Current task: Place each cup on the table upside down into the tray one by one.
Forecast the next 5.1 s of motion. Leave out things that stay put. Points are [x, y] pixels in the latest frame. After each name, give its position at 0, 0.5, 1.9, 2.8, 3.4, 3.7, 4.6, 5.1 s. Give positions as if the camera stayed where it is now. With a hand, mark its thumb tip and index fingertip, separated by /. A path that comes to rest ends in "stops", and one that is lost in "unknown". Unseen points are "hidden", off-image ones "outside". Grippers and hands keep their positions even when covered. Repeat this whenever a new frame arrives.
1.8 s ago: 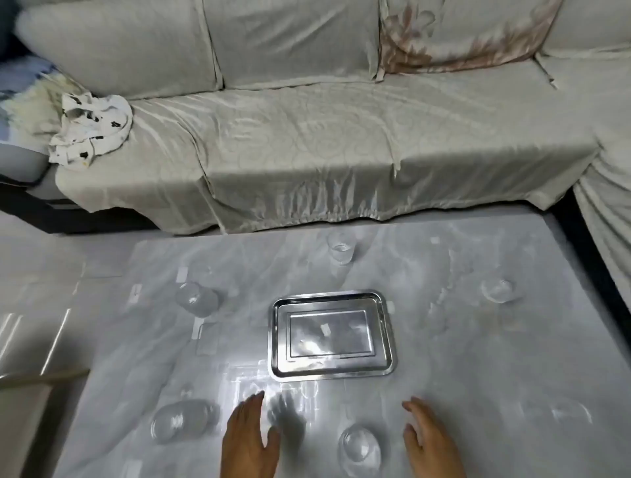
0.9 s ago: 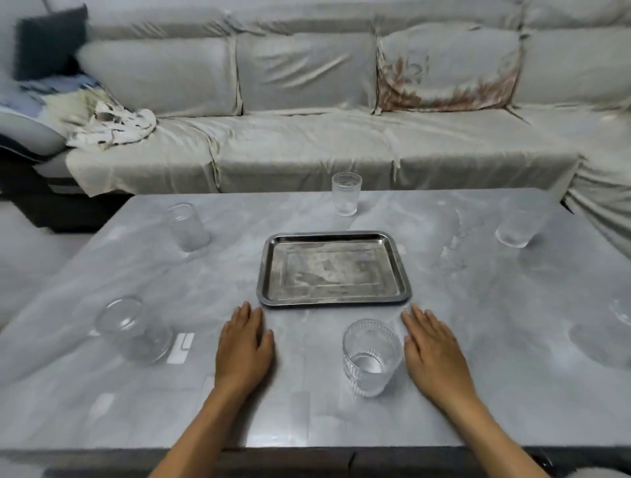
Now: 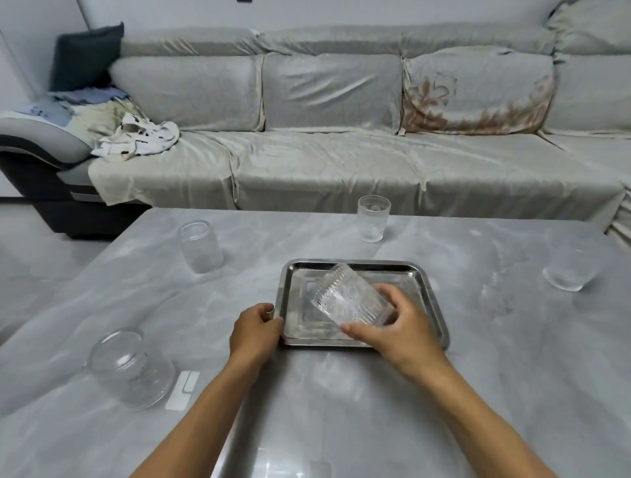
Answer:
ribbed clear glass cup: [350, 300] [304, 265] [309, 263] stops
ribbed clear glass cup: [132, 369] [132, 369] [319, 290] [348, 270] stops
ribbed clear glass cup: [200, 246] [200, 246] [200, 246] [200, 246] [203, 247] [205, 245] [388, 269] [387, 276]
left hand: [279, 326]/[285, 319] [276, 321]/[288, 314] [307, 300]/[283, 245] [257, 307]/[257, 297] [214, 237]/[199, 229] [226, 237]/[202, 223] [357, 328]/[362, 316] [387, 346]/[398, 326]
right hand: [341, 334]/[366, 290] [294, 268]/[305, 238] [302, 315]/[330, 267] [338, 314]/[351, 291] [319, 379]/[310, 358] [322, 354]/[315, 335] [372, 281]/[398, 250] [406, 320]/[431, 283]

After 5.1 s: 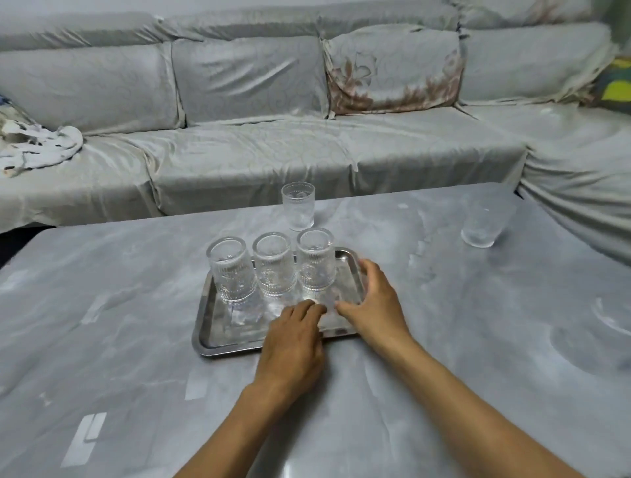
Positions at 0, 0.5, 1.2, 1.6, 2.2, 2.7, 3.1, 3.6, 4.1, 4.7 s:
ribbed clear glass cup: [596, 333] [596, 333] [346, 303] [232, 303] stops
ribbed clear glass cup: [298, 205] [298, 205] [298, 205] [298, 205] [294, 207] [308, 201] [259, 225] [279, 266] [281, 298] [280, 299]
ribbed clear glass cup: [487, 220] [487, 220] [487, 220] [487, 220] [487, 220] [487, 220] [487, 220] [487, 220] [487, 220] [477, 229]
left hand: [321, 337]/[331, 314] [407, 388]/[411, 378] [206, 339]/[198, 327] [203, 342]/[215, 334] [206, 263]/[211, 249] [156, 256]/[157, 237] [246, 244]/[209, 207] [288, 279]/[261, 227] [217, 282]/[219, 273] [427, 327]/[420, 285]
right hand: [337, 307]/[358, 264] [571, 344]/outside [315, 321]/[355, 265] [216, 326]/[228, 273] [276, 214]/[277, 184] [307, 195]/[301, 202] [281, 245]/[280, 240] [256, 299]/[282, 241] [264, 315]/[278, 272] [476, 222]/[478, 200]

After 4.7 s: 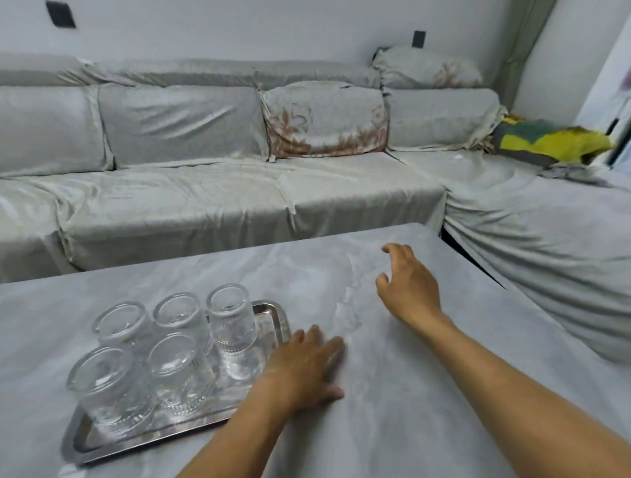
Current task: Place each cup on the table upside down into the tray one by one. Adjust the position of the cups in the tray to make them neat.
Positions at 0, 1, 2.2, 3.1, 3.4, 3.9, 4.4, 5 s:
rectangular steel tray: [182, 384] [182, 384] [198, 376] [195, 378] stops
ribbed clear glass cup: [232, 317] [232, 317] [232, 317] [218, 308] [218, 310] [218, 310] [224, 307] [226, 307]
ribbed clear glass cup: [396, 271] [192, 325] [247, 353] [238, 356] [232, 360] [232, 360] [231, 359] [237, 357]
left hand: [342, 386]/[338, 338] [186, 358]/[150, 317] [81, 432]/[90, 397] [90, 425]/[109, 345] [82, 414]/[100, 345] [119, 356]/[130, 315] [117, 357]/[126, 315] [91, 451]/[85, 410]
right hand: [385, 270]/[386, 248] [200, 350]/[224, 295] [278, 360]/[290, 330] [259, 379]/[243, 310] [265, 361]/[250, 305] [150, 354]/[166, 312] [231, 348]/[229, 297] [245, 390]/[255, 354]

